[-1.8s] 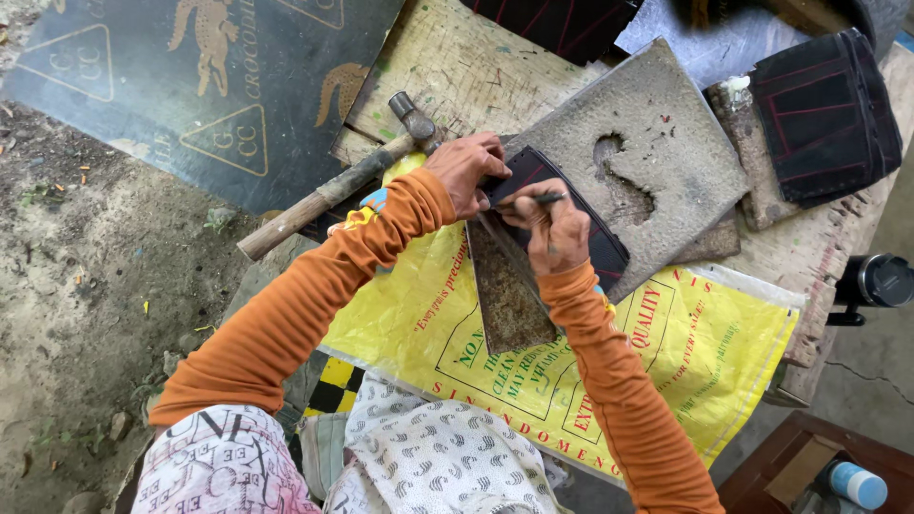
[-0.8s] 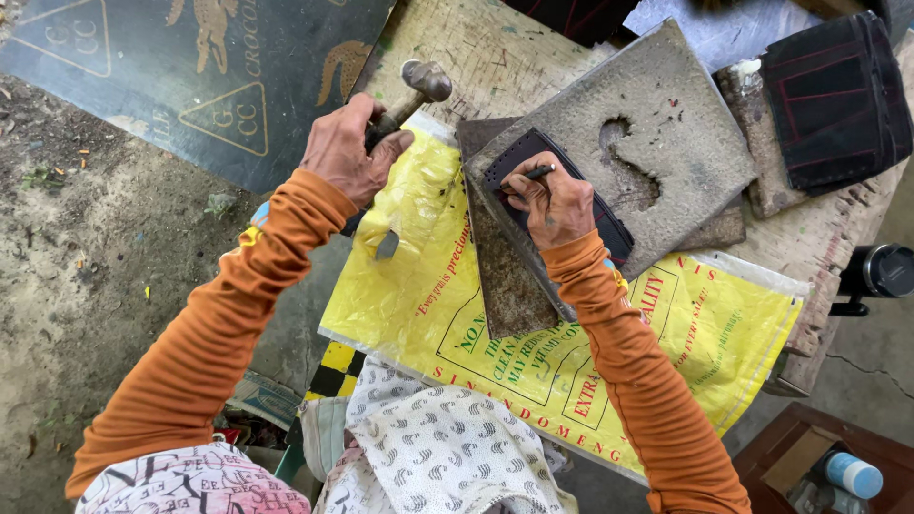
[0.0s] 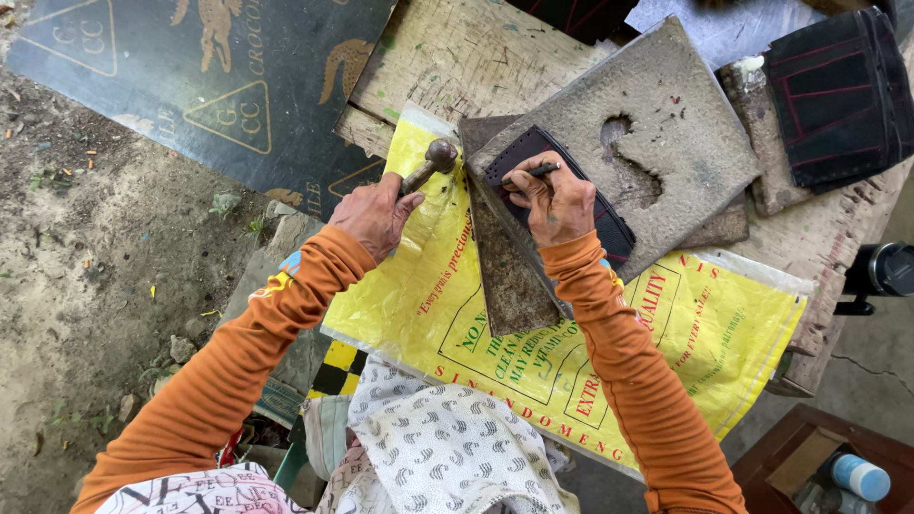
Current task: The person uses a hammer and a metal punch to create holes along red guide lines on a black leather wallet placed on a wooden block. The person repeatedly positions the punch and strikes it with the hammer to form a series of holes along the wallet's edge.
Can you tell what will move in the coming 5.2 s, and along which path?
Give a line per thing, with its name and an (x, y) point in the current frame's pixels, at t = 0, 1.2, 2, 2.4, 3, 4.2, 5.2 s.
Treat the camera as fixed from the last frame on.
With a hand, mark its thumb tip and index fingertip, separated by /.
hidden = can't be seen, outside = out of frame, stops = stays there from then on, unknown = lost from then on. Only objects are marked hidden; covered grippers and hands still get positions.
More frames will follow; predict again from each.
ball-peen hammer with wooden handle: (406, 186) (405, 189) (404, 188) (405, 189) (444, 151) (471, 180) (432, 152)
slim metal hole punch: (531, 174) (540, 185) (539, 182) (535, 178) (527, 177) hidden (545, 190)
left hand: (419, 197)/(392, 195) (420, 200)/(393, 196) (422, 199)/(393, 200) (421, 202)/(391, 200) (470, 175)/(439, 167) (481, 202)/(454, 188) (449, 173)/(411, 166)
right hand: (518, 170)/(520, 174) (527, 181)/(527, 186) (524, 181)/(529, 185) (521, 176)/(523, 182) (514, 171)/(522, 178) (521, 180)/(513, 174) (534, 189)/(534, 192)

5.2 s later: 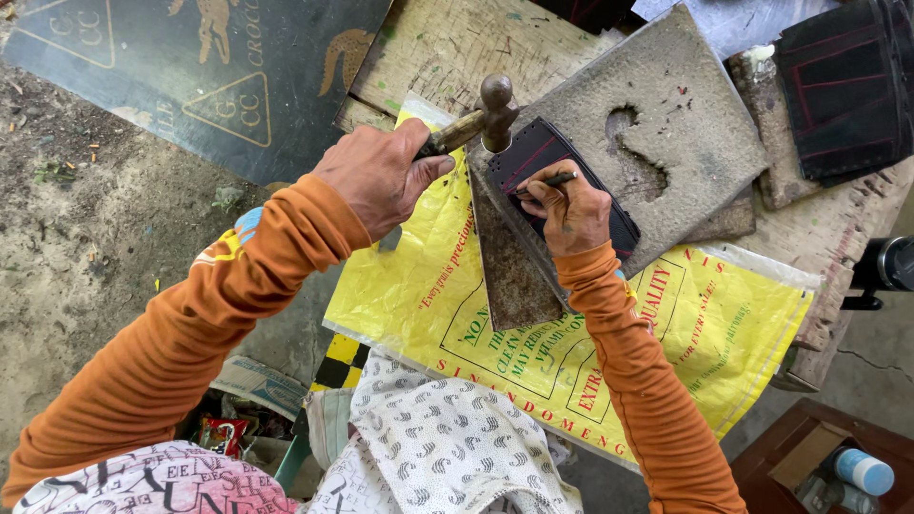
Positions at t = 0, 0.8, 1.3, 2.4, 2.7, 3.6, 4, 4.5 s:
ball-peen hammer with wooden handle: (433, 144) (490, 186) (451, 169) (494, 106) (467, 157) (457, 110) (466, 98) (454, 63)
slim metal hole punch: (548, 183) (553, 173) (556, 166) (525, 164) (556, 188) (638, 251) (587, 195) (531, 155)
black leather wallet with red lines: (563, 190) (563, 190) (563, 190) (563, 190) (563, 190) (545, 183) (540, 166) (542, 157)
left hand: (450, 165)/(412, 159) (500, 209)/(467, 185) (458, 187)/(427, 178) (508, 152)/(476, 126) (485, 178)/(447, 160) (487, 146)/(458, 118) (489, 141)/(461, 105) (479, 73)/(447, 83)
right hand: (537, 181)/(536, 185) (531, 182)/(524, 168) (545, 162)/(545, 167) (519, 163)/(521, 166) (511, 169)/(510, 165) (644, 244)/(644, 245) (588, 187)/(584, 187) (516, 151)/(519, 159)

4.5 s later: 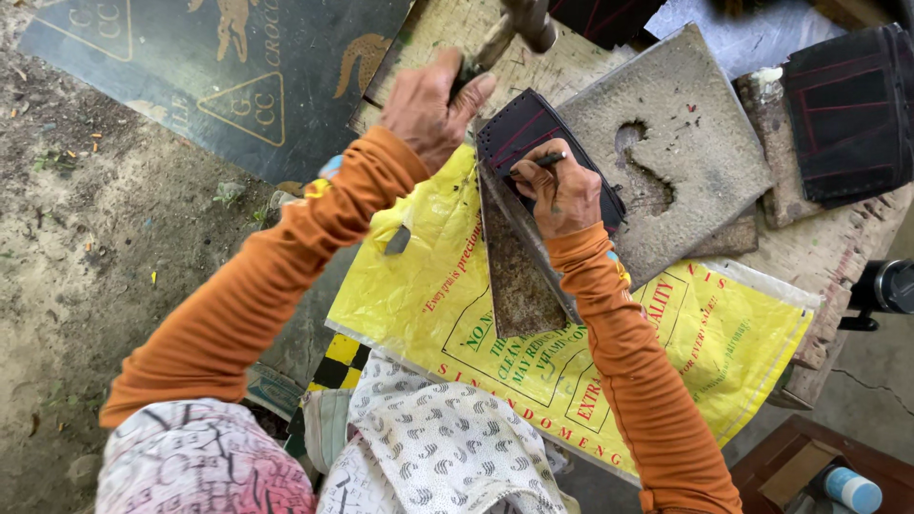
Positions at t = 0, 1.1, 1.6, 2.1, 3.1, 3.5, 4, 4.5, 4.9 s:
ball-peen hammer with wooden handle: (468, 71) (481, 151) (466, 145) (502, 127) (465, 166) (480, 145) (497, 177) (479, 165) (467, 139)
slim metal hole punch: (540, 164) (529, 165) (542, 162) (536, 167) (552, 176) (549, 177) (555, 170) (560, 163) (556, 176)
left hand: (494, 82)/(461, 90) (488, 171)/(454, 149) (480, 169)/(443, 150) (533, 153)/(499, 122) (465, 187)/(435, 180) (491, 166)/(455, 152) (505, 199)/(476, 178) (482, 185)/(453, 172) (474, 159)/(439, 148)
right hand: (526, 160)/(528, 168) (517, 165)/(523, 160) (529, 162)/(537, 163) (524, 162)/(527, 169) (545, 172)/(543, 179) (537, 170)/(540, 178) (536, 181)/(533, 173) (552, 156)/(555, 163) (546, 172)/(547, 177)

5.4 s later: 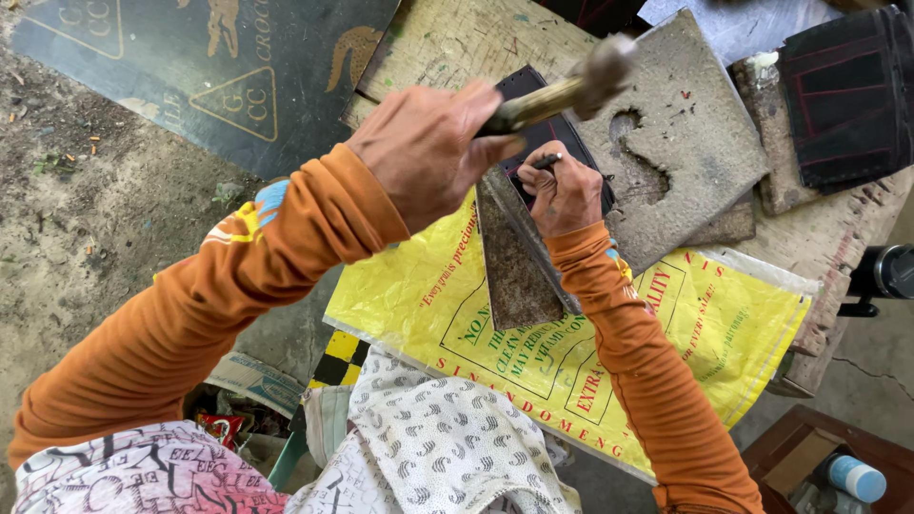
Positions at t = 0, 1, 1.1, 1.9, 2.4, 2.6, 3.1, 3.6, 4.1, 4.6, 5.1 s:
ball-peen hammer with wooden handle: (503, 119) (473, 160) (470, 151) (578, 130) (494, 152) (501, 147) (596, 85) (526, 163) (501, 164) (551, 154) (598, 105)
slim metal hole punch: (543, 164) (558, 178) (558, 174) (557, 176) (556, 178) (558, 176) (553, 176) (549, 175) (566, 182) (565, 184) (572, 217)
left hand: (524, 145)/(488, 123) (471, 180)/(447, 167) (469, 168)/(444, 154) (604, 157)/(561, 126) (503, 176)/(463, 154) (510, 172)/(473, 148) (640, 122)/(643, 52) (531, 183)/(503, 160) (504, 188)/(478, 159) (540, 191)/(513, 164) (611, 171)/(589, 132)
right hand: (529, 158)/(535, 169) (552, 171)/(550, 179) (549, 167)/(547, 176) (538, 168)/(535, 156) (548, 172)/(556, 173) (547, 174)/(552, 180) (556, 171)/(548, 172) (542, 176)/(542, 162) (560, 184)/(555, 165) (548, 183)/(553, 188) (555, 188)/(551, 173)

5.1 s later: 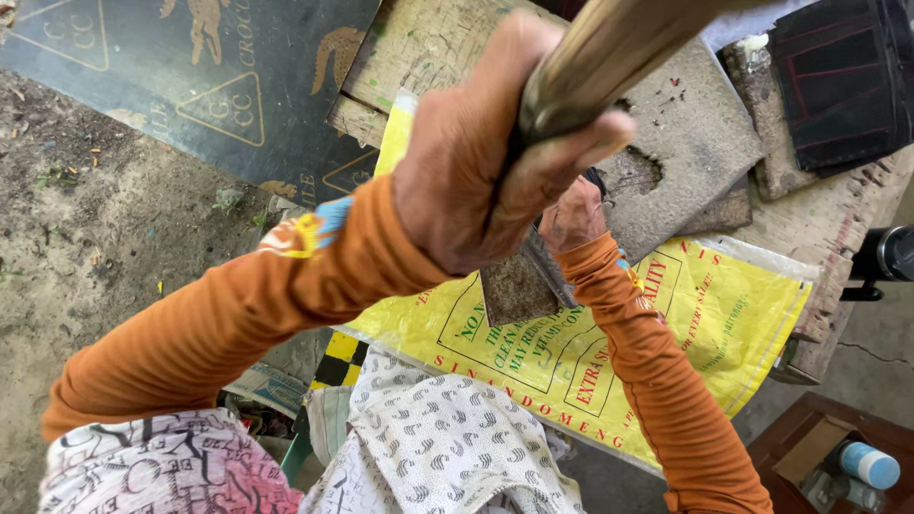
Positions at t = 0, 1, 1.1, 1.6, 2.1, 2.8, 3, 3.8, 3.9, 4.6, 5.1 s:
ball-peen hammer with wooden handle: (560, 93) (425, 95) (423, 87) (425, 48) (426, 48) (414, 52) (413, 43) (510, 84) outside (476, 107) (520, 52)
slim metal hole punch: (561, 209) (578, 279) (540, 291) (535, 228) (597, 183) (541, 134) (540, 132) (537, 128) (538, 129) stops
black leather wallet with red lines: (593, 178) (516, 131) (512, 131) (528, 86) (519, 91) stops
worn grey square block with gouge: (631, 146) (631, 146) (613, 133) (624, 125) stops
left hand: (575, 159)/(555, 121) (472, 124)/(418, 111) (477, 109)/(419, 92) (480, 73)/(431, 63) (479, 78)/(436, 62) (434, 35)/(427, 55) (439, 44)/(418, 60) (524, 105)/(483, 91) (543, 66)/(519, 37) (480, 131)/(444, 109) (534, 94)/(496, 67)
right hand: (544, 180)/(540, 165) (562, 259)/(567, 262) (524, 274)/(533, 273) (520, 222)/(521, 222) (596, 178)/(596, 174) (531, 127)/(532, 135) (528, 126)/(530, 136) (519, 121)/(521, 124) (524, 123)/(521, 123) (533, 132)/(535, 133) (528, 132)/(532, 144)

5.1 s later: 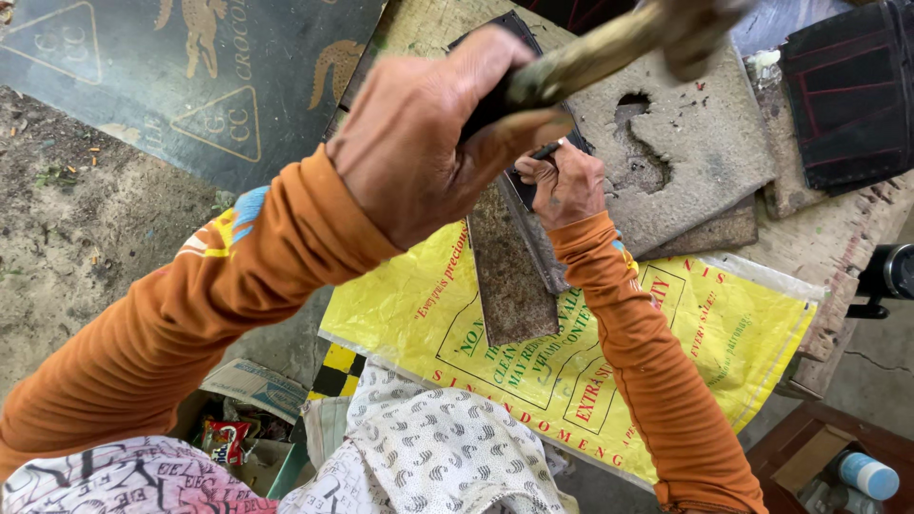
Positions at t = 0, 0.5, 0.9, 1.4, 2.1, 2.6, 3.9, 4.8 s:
ball-peen hammer with wooden handle: (526, 89) (472, 143) (472, 156) (471, 140) (507, 151) (479, 150) (567, 121) (464, 163)
slim metal hole punch: (544, 151) (550, 159) (557, 173) (554, 169) (548, 164) (558, 170) (552, 174) (567, 167)
left hand: (539, 133)/(500, 103) (476, 167)/(443, 151) (467, 180)/(441, 162) (481, 162)/(458, 147) (512, 167)/(477, 138) (483, 176)/(446, 154) (576, 161)/(544, 134) (462, 185)/(437, 168)
right hand: (532, 148)/(535, 160) (535, 159)/(541, 166) (549, 166)/(550, 174) (539, 163)/(541, 172) (535, 163)/(535, 163) (547, 168)/(551, 176) (547, 170)/(546, 178) (559, 158)/(559, 165)

